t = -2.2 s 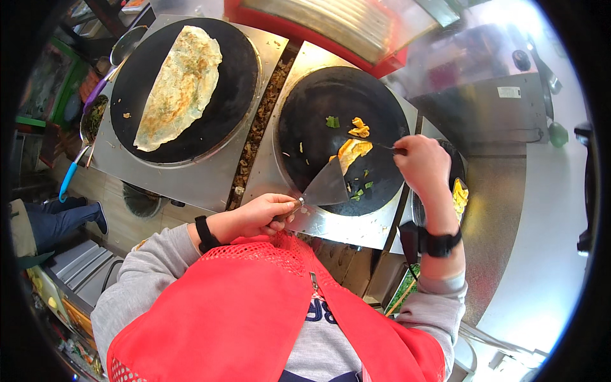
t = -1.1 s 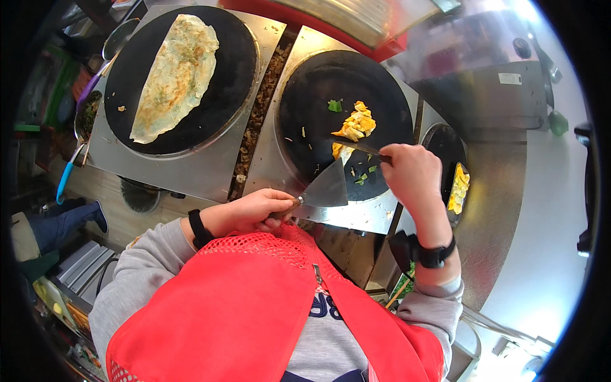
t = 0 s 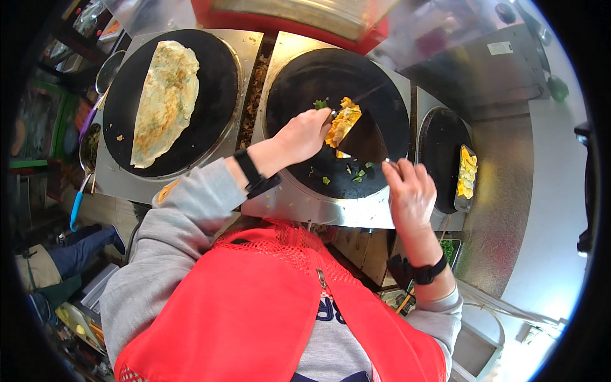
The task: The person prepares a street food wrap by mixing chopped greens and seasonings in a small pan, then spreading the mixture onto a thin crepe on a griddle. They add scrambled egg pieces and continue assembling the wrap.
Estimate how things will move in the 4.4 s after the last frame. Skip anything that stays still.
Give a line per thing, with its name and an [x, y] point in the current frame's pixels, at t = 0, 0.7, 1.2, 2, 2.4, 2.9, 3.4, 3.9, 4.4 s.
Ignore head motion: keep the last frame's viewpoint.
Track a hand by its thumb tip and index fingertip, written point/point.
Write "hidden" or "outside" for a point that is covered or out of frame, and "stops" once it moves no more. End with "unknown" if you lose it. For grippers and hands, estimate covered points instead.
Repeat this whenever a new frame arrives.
triangular metal spatula with wooden handle: [367, 141] [354, 116] [380, 124] [356, 201] [382, 171] [381, 117] [359, 99] [105, 112] [79, 141]
triangular metal spatula with wooden handle: hidden hidden hidden [248, 151] [262, 164] [317, 140] [304, 136] [97, 181] [73, 176]
long kitchen knife: [355, 101] [317, 121] [301, 111] hidden hidden hidden hidden hidden hidden
scrambled egg pieces: [343, 123] [344, 127] [344, 124] [341, 123] [341, 123] [343, 122] [326, 118] [101, 148] [80, 157]
left hand: [329, 124]/[328, 118] [297, 150]/[299, 134] [280, 153]/[281, 135] [211, 180]/[223, 177] [224, 188]/[237, 189] [295, 155]/[303, 161] [286, 151]/[294, 157] [97, 211]/[108, 204] [74, 185]/[76, 192]
right hand: [394, 179]/[389, 168] [386, 107]/[380, 110] [414, 128]/[407, 126] [371, 227]/[372, 215] [400, 201]/[405, 190] [413, 117]/[406, 109] [388, 87]/[381, 85] [111, 77]/[102, 83] [77, 120]/[77, 125]

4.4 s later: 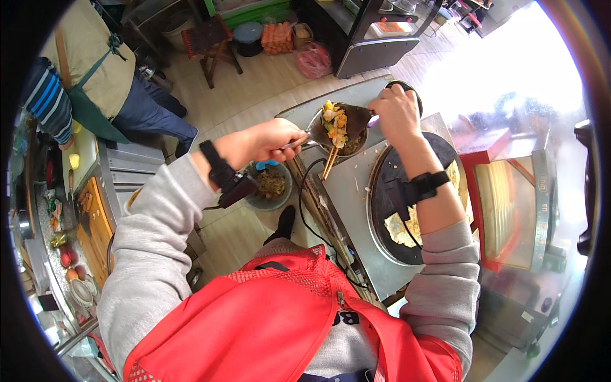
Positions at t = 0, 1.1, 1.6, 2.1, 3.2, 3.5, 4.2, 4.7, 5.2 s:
triangular metal spatula with wooden handle: [357, 120] [426, 186] [425, 343] [468, 295] [414, 175] [345, 122] [376, 105] [393, 178] [431, 201]
triangular metal spatula with wooden handle: [319, 132] [325, 104] [433, 252] [424, 293] [369, 186] [320, 133] [331, 114] [345, 117] [405, 207]
left hand: [306, 135]/[303, 145] [288, 106]/[298, 113] [403, 242]/[404, 246] [402, 291]/[401, 291] [328, 205]/[338, 205] [305, 139]/[305, 148] [298, 128]/[302, 137] [309, 150]/[316, 138] [359, 212]/[384, 202]
right hand: [383, 113]/[375, 111] [438, 216]/[444, 208] [409, 358]/[413, 358] [473, 307]/[477, 301] [449, 183]/[446, 177] [374, 117]/[375, 118] [403, 139]/[406, 132] [398, 200]/[401, 192] [420, 230]/[428, 220]

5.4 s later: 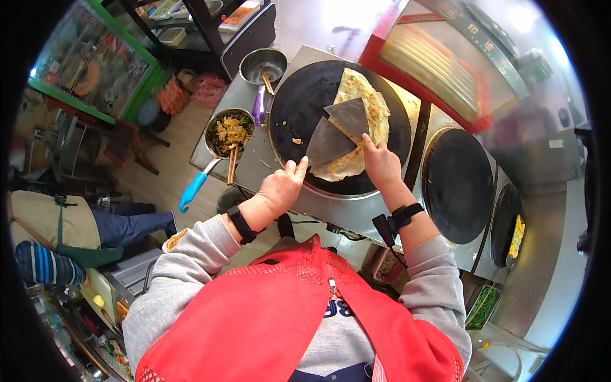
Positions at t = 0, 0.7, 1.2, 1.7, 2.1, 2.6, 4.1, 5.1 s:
triangular metal spatula with wooden handle: [350, 117] [414, 197] [408, 204] [410, 209] stops
triangular metal spatula with wooden handle: [326, 145] [378, 214] [395, 217] stops
scrambled egg pieces: [230, 131] [230, 131] [230, 131] [231, 131] [216, 126] [272, 111] [482, 201] [445, 209]
small steel pan with blue handle: [229, 133] [229, 133] [229, 133] [229, 133] [215, 129] [273, 120] [482, 207] [446, 217]
pair of wooden chopsticks: [233, 163] [233, 163] [233, 163] [227, 156] [221, 143] [281, 155] [459, 234] [414, 258]
thin pale crepe: hidden hidden hidden [423, 367] [418, 375] outside [514, 230] [514, 230]
thin pale crepe: hidden hidden hidden hidden hidden [412, 374] [434, 364] [538, 296]
chopped greens filling: [229, 134] [229, 134] [229, 134] [226, 131] [212, 124] [262, 106] [478, 198] [438, 209]
left hand: [290, 181]/[304, 157] [326, 225]/[348, 211] [295, 198]/[299, 169] [203, 170]/[210, 170] [199, 154]/[209, 154] [238, 186]/[256, 179] [457, 233]/[455, 224] [390, 276]/[398, 255]
right hand: [366, 152]/[366, 139] [411, 229]/[420, 217] [416, 231]/[426, 222] [390, 283]/[398, 276] [394, 362]/[403, 364] outside [394, 362]/[403, 363] [524, 291]/[529, 286]

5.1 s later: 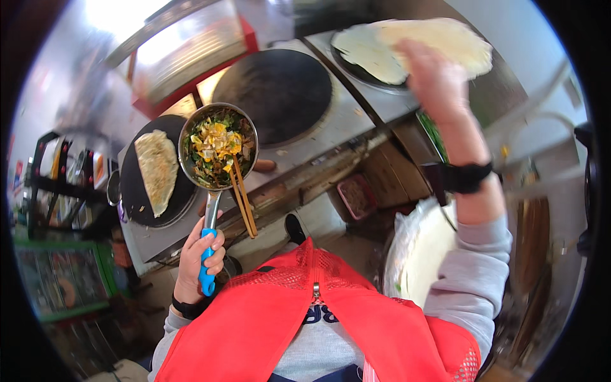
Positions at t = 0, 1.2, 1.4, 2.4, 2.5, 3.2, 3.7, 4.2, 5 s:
scrambled egg pieces: [217, 142] [241, 85] [250, 76] hidden hidden hidden hidden hidden hidden
small steel pan with blue handle: [218, 147] [246, 83] [252, 80] [259, 67] [256, 75] [262, 65] stops
pair of wooden chopsticks: [243, 198] [287, 87] [289, 74] [285, 64] [299, 73] [286, 75] [283, 63] [291, 55] [285, 62]
thin pale crepe: [441, 46] [271, 106] stops
chopped greens filling: [217, 149] [245, 86] [251, 81] [259, 69] [255, 76] [258, 67] stops
left hand: [209, 235]/[217, 212] [254, 144]/[258, 135] [256, 138]/[262, 129] [258, 133]/[262, 120] [259, 134]/[263, 121] [258, 127]/[264, 114] [255, 135]/[258, 123] [259, 131]/[260, 119] [258, 127]/[260, 116]
right hand: [409, 67]/[403, 56] [291, 84]/[287, 84] [297, 84]/[293, 82] [297, 85]/[292, 82] [299, 82]/[293, 79] [301, 80]/[297, 78] [298, 85]/[293, 82] [299, 76]/[295, 73] [303, 77]/[298, 74]

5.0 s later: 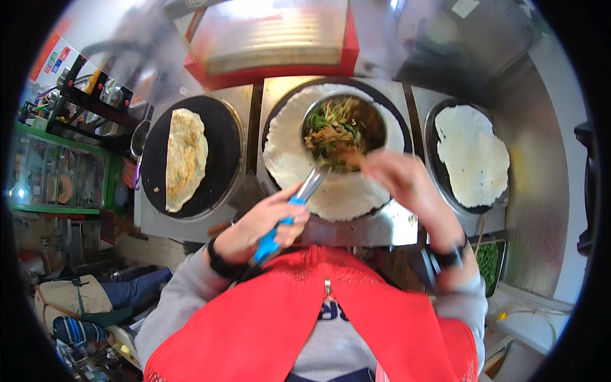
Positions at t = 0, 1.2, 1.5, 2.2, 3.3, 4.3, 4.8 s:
small steel pan with blue handle: [344, 134] [334, 135] [340, 138] [336, 147] [339, 139] [325, 136] [339, 103]
pair of wooden chopsticks: [368, 164] [387, 166] [405, 156] [370, 175] [375, 158] [403, 167] [387, 133]
chopped greens filling: [337, 135] [328, 137] [338, 136] [333, 146] [339, 138] [324, 137] [338, 105]
left hand: [297, 209]/[310, 182] [310, 210]/[314, 179] [321, 205]/[328, 179] [313, 216]/[320, 185] [312, 217]/[323, 186] [291, 210]/[302, 179] [334, 200]/[319, 160]
right hand: [380, 179]/[376, 173] [403, 155]/[396, 159] [416, 151]/[407, 152] [361, 162]/[357, 157] [392, 150]/[387, 154] [416, 152]/[407, 157] [412, 129]/[405, 133]

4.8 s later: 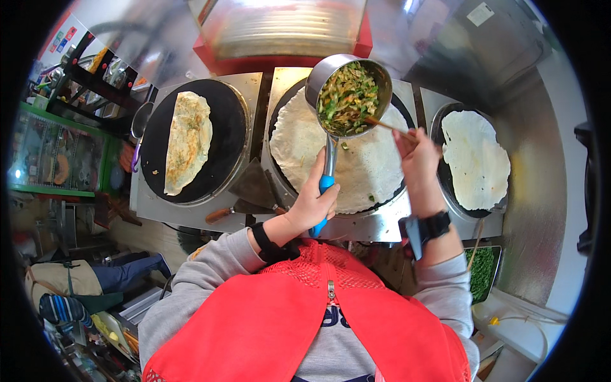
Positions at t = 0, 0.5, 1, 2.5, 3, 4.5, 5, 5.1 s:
small steel pan with blue handle: [349, 95] [365, 91] [352, 85] [347, 96] [343, 106] [354, 73] [312, 64] [267, 61]
pair of wooden chopsticks: [393, 130] [322, 113] [358, 175] [396, 106] [413, 124] [389, 145] [385, 149] [398, 162]
chopped greens filling: [347, 98] [341, 82] [342, 146] [353, 154] [353, 154] [344, 138] [343, 133] [340, 132]
left hand: [337, 192]/[325, 150] [309, 187]/[312, 150] [284, 159]/[297, 130] [302, 195]/[301, 151] [306, 194]/[304, 154] [323, 182]/[314, 136] [292, 158]/[293, 125] [250, 158]/[256, 138]
right hand: [418, 128]/[411, 131] [329, 136]/[322, 124] [364, 212]/[361, 201] [411, 127]/[409, 127] [409, 108]/[407, 115] [427, 151]/[421, 156] [419, 156]/[416, 158] [425, 164]/[422, 165]

